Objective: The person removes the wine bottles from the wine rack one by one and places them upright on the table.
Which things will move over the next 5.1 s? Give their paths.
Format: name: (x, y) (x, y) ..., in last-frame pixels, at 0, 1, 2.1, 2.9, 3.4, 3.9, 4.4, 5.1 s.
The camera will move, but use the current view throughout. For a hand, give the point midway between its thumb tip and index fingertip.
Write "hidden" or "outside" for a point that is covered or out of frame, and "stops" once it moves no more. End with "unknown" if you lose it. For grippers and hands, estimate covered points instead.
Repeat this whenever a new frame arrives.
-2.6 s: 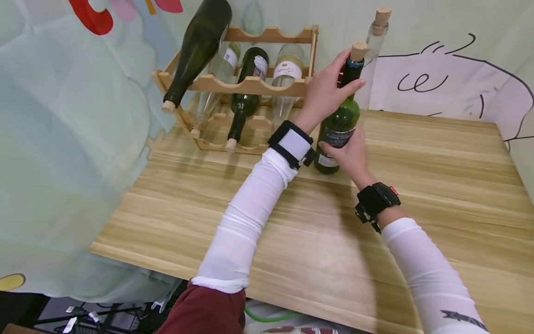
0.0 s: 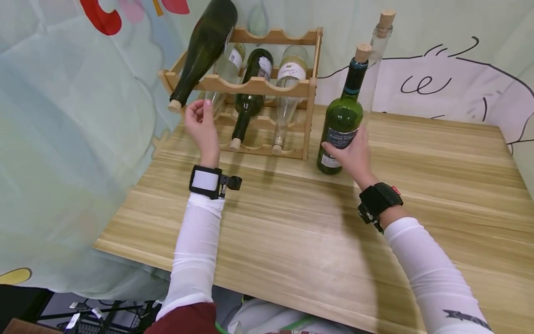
tall tapered dark green bottle: (204, 48) (204, 48) (203, 48) (202, 48) (202, 48) (198, 55) (192, 60) (179, 73)
left hand: (199, 103) (178, 79) (179, 80) (179, 81) (177, 80) (172, 87) (163, 97) (141, 116)
right hand: (326, 132) (326, 131) (341, 106) (288, 95) stops

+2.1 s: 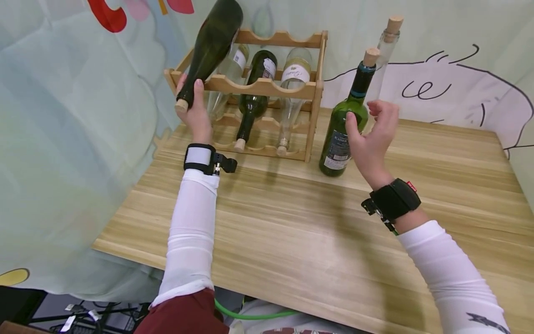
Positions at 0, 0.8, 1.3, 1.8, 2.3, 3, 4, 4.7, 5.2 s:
tall tapered dark green bottle: (210, 48) (210, 48) (210, 48) (205, 55) (200, 60) (188, 72) (168, 89) (161, 93) (147, 100)
left hand: (186, 79) (185, 80) (184, 79) (178, 86) (169, 96) (148, 114) (118, 129) (96, 135) (65, 145)
right hand: (348, 109) (295, 97) stops

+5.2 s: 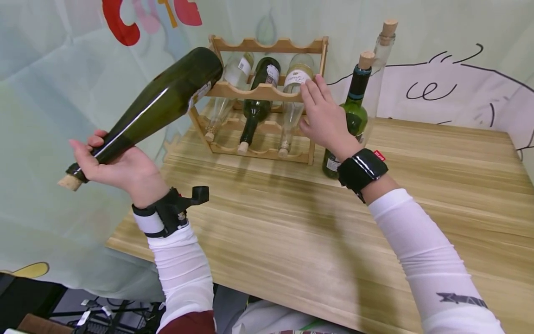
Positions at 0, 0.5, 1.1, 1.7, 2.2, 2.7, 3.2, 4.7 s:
tall tapered dark green bottle: (155, 106) (147, 108) (136, 121) (161, 134) (186, 161) (208, 177) (242, 173) (307, 171)
left hand: (84, 147) (71, 147) (40, 160) (42, 157) (49, 171) (102, 163) (189, 150) (305, 128)
right hand: (293, 102) (293, 102) (293, 102) (289, 105) (272, 116) (256, 181) (273, 186) (305, 198)

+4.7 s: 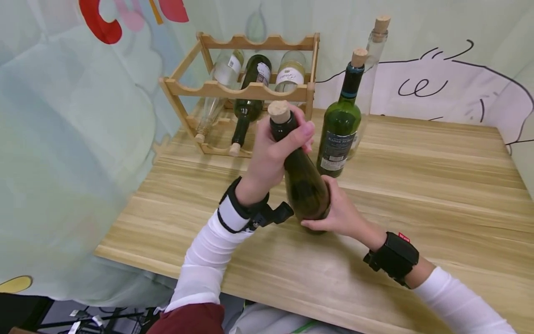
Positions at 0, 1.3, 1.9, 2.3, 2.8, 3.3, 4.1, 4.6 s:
tall tapered dark green bottle: (300, 173) (328, 171) (330, 160) (333, 152) (336, 147) (340, 140) (346, 128) (348, 123)
left hand: (298, 130) (343, 136) (344, 123) (347, 115) (350, 106) (353, 99) (356, 85) (356, 77)
right hand: (300, 200) (309, 194) (309, 182) (312, 177) (314, 172) (319, 164) (323, 151) (324, 148)

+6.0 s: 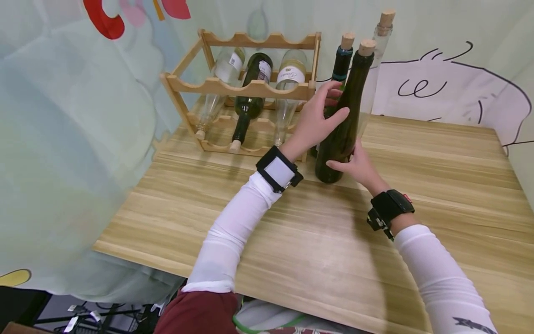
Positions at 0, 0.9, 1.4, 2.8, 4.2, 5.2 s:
clear bottle with white and gold label: (287, 96) (287, 96) (287, 96) (285, 105) (279, 123) (277, 135)
left hand: (334, 98) (275, 122) (261, 130) (277, 139) (272, 170) (270, 187)
right hand: (323, 146) (325, 147) (325, 147) (324, 147) (291, 120) (287, 106)

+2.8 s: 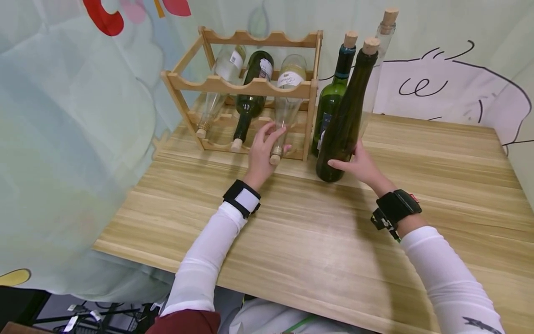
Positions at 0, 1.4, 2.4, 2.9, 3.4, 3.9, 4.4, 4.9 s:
clear bottle with white and gold label: (287, 104) (281, 122) (280, 134) (281, 143) (281, 148) (271, 148) (246, 151) (239, 154)
left hand: (278, 137) (274, 169) (272, 186) (277, 193) (275, 197) (256, 193) (210, 190) (194, 191)
right hand: (325, 146) (293, 119) (289, 104) (290, 104) (288, 108) (288, 111) (285, 112) (275, 131)

